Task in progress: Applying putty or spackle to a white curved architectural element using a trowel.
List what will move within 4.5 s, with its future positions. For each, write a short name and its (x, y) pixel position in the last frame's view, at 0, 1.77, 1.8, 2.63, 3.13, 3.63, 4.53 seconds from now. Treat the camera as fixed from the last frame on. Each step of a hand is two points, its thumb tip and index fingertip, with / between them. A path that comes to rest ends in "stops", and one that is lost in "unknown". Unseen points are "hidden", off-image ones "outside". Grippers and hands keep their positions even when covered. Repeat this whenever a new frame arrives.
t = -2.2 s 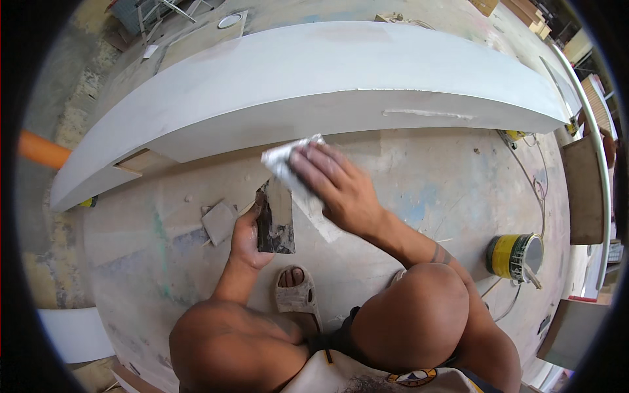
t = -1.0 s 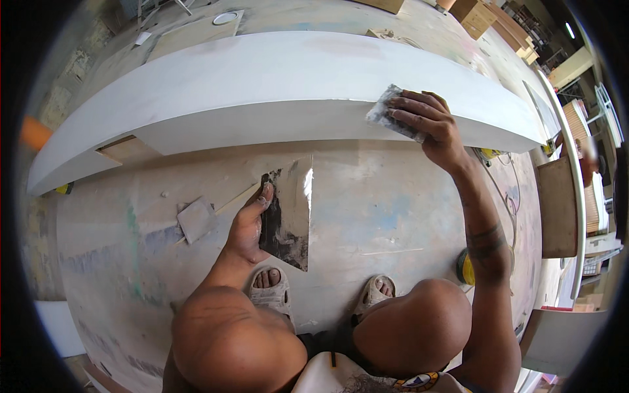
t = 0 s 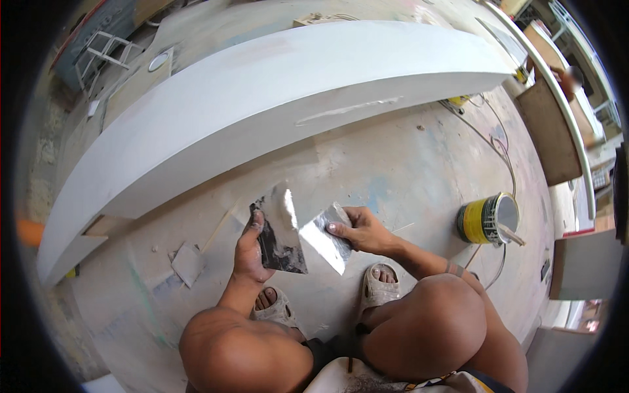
wide metal putty blade with dark stains: (279, 230) (292, 213) (293, 213) (298, 211) (309, 207) (286, 220) (288, 229)
small metal putty scraper with dark grip: (327, 236) (372, 62) (371, 63) (343, 64) (296, 230) (406, 74) (229, 172)
left hand: (257, 213)/(277, 201) (280, 215)/(290, 200) (280, 215)/(290, 201) (282, 214)/(292, 208) (296, 205)/(322, 198) (267, 207)/(287, 192) (271, 212)/(290, 201)
right hand: (331, 217)/(328, 226) (383, 64)/(380, 57) (383, 67)/(379, 61) (350, 65)/(355, 63) (330, 253)/(284, 250) (416, 93)/(399, 78) (263, 180)/(235, 167)

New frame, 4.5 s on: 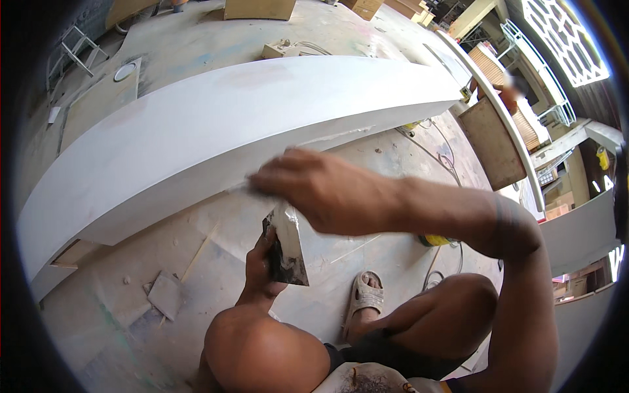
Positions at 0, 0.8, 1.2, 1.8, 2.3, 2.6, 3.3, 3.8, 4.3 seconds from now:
wide metal putty blade with dark stains: (286, 246) (286, 209) (323, 243) (285, 252) (286, 252) (284, 254) (276, 263) (262, 266) (248, 273)
small metal putty scraper with dark grip: (254, 188) (355, 205) (363, 191) (420, 120) (420, 121) (412, 121) (368, 127) (335, 141) (303, 157)
left hand: (270, 230)/(285, 219) (269, 209)/(268, 192) (314, 234)/(315, 227) (278, 238)/(276, 233) (280, 238)/(278, 233) (277, 242)/(276, 235) (267, 251)/(270, 243) (251, 255)/(255, 246) (235, 262)/(240, 253)
right hand: (290, 195)/(261, 183) (359, 206)/(353, 205) (368, 191)/(362, 194) (417, 123)/(416, 118) (418, 127)/(416, 122) (411, 124)/(407, 121) (363, 138)/(370, 128) (334, 154)/(344, 136) (304, 174)/(313, 148)

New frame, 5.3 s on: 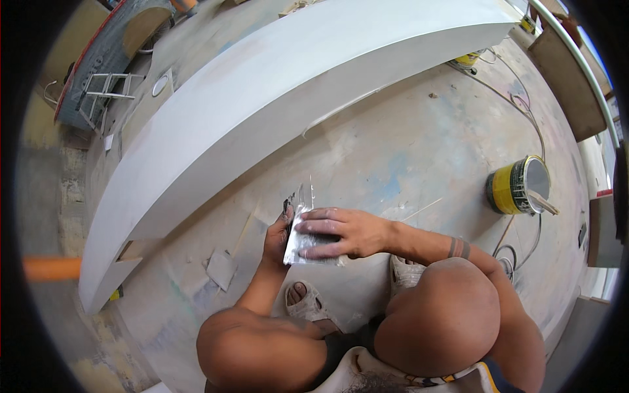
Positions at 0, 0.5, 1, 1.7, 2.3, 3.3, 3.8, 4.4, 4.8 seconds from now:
wide metal putty blade with dark stains: (298, 201) (324, 198) (306, 210) (297, 208) (289, 213) (268, 236) (275, 228) (294, 231) (274, 245)
small metal putty scraper with dark grip: (310, 239) (356, 194) (451, 86) (463, 65) (445, 63) (304, 144) (292, 246) (384, 154) (470, 60)
left hand: (286, 212)/(303, 206) (314, 211)/(319, 187) (295, 224)/(307, 200) (291, 220)/(286, 198) (282, 223)/(281, 204) (251, 239)/(255, 227) (270, 239)/(283, 228) (273, 227)/(284, 212) (256, 238)/(267, 225)
right hand: (338, 241)/(309, 242) (367, 187)/(356, 184) (447, 91)/(446, 85) (461, 72)/(465, 61) (444, 70)/(447, 59) (315, 163)/(308, 136) (321, 251)/(290, 257) (383, 164)/(381, 147) (465, 67)/(467, 63)

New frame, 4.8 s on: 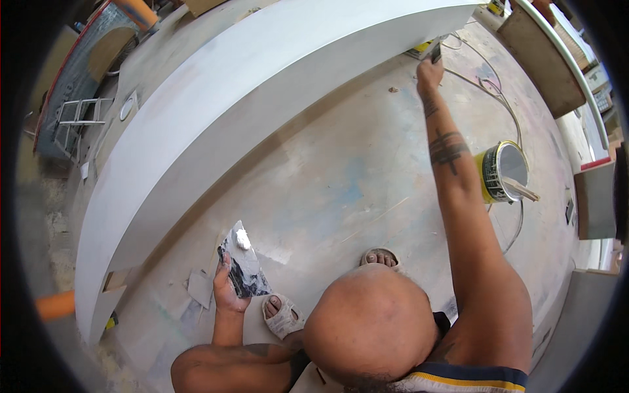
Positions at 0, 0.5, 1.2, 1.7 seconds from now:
wide metal putty blade with dark stains: (243, 261) (239, 271) (239, 280) (280, 246)
small metal putty scraper with dark grip: (432, 49) (396, 61) (264, 162) (295, 224)
left hand: (225, 256)/(235, 242) (219, 268)/(228, 251) (219, 275)/(230, 259) (261, 237)/(271, 225)
right hand: (427, 57)/(429, 52) (390, 71)/(395, 55) (276, 177)/(262, 151) (309, 234)/(287, 228)

